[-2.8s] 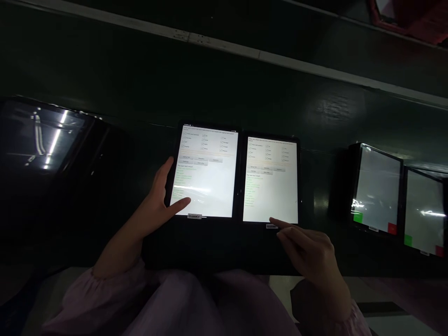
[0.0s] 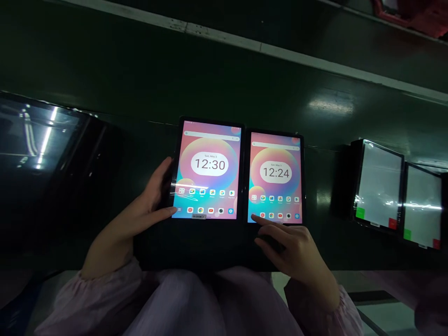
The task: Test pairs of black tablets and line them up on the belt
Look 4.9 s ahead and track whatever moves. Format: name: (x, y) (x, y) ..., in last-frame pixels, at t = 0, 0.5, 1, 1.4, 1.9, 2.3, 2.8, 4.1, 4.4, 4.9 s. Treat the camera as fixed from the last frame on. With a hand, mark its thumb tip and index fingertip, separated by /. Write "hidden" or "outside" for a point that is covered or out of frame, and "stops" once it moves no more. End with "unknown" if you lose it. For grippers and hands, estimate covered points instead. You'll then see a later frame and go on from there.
left hand: (179, 200)/(166, 156) (182, 206)/(168, 154) (183, 205)/(168, 154) (178, 180)/(163, 152) (167, 151)/(171, 146) stops
right hand: (259, 232)/(258, 241) (266, 230)/(265, 244) (269, 222)/(267, 234) (312, 186)/(301, 189) (306, 174)/(305, 190) (307, 176)/(303, 192) (283, 189)/(272, 192) (297, 177)/(288, 188) (253, 176)/(241, 182) (234, 164)/(227, 172)

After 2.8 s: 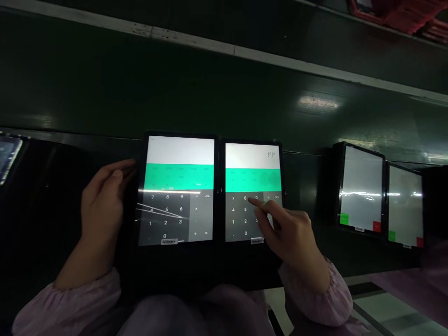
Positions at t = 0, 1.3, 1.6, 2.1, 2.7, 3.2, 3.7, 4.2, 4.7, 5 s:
right hand: (256, 206)/(247, 208) (272, 190)/(265, 202) (219, 197)/(211, 201) (202, 182)/(198, 189) (163, 207)/(161, 206) (199, 183)/(196, 190) (194, 187)/(192, 179) (252, 167)/(246, 174) (289, 165)/(285, 183) (285, 166)/(279, 181)

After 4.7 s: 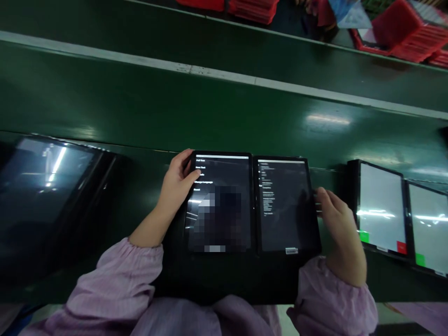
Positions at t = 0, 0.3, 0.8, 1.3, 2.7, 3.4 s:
left hand: (200, 170)/(193, 151) (196, 169)/(193, 153) (191, 168)/(191, 155) (192, 173)/(194, 156) (196, 166)/(195, 151) (125, 188)/(110, 163)
right hand: (314, 183)/(307, 198) (311, 185)/(301, 196) (266, 224)/(263, 227) (301, 194)/(293, 200) (289, 193)/(290, 206) (315, 200)/(306, 211)

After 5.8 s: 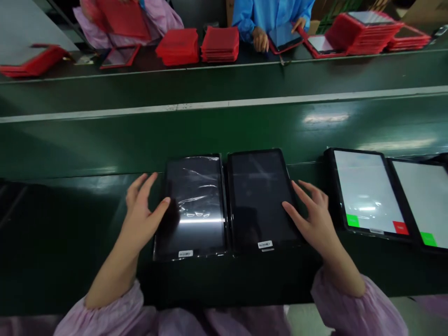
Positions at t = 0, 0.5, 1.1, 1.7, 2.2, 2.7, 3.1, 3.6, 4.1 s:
black tablet with smooth screen film: (262, 198) (262, 203) (262, 200) (259, 200) (253, 196) stops
black tablet with wrinkled screen film: (191, 206) (198, 206) (197, 206) (190, 207) (185, 206) (182, 203) stops
left hand: (169, 194)/(160, 174) (221, 163)/(217, 150) (223, 163)/(221, 153) (156, 187)/(168, 182) (169, 199)/(171, 179) (162, 197)/(167, 180) (183, 201)/(151, 176) (150, 212)/(132, 189) (169, 228)/(146, 191)
right hand: (283, 203)/(286, 182) (280, 181)/(290, 157) (280, 176)/(292, 147) (283, 181)/(283, 160) (288, 177)/(293, 154) (248, 201)/(244, 201) (274, 213)/(272, 229) (271, 233)/(276, 258) (273, 236)/(281, 255)

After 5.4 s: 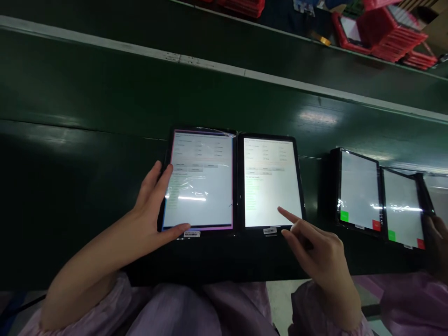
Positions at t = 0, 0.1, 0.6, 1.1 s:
left hand: (188, 218)/(166, 163) (193, 225)/(171, 167) (190, 219)/(162, 160) (188, 202)/(150, 154)
right hand: (284, 227)/(294, 251) (286, 227)/(294, 251) (287, 231)/(294, 261) (284, 237)/(293, 268)

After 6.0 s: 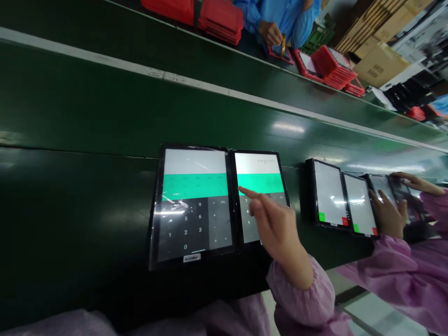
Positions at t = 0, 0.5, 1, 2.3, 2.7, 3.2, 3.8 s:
right hand: (253, 196)/(236, 191) (221, 190)/(213, 185) (195, 212)/(184, 202) (259, 172)/(249, 181) (255, 168)/(250, 183) (265, 173)/(262, 192) (258, 182)/(253, 198)

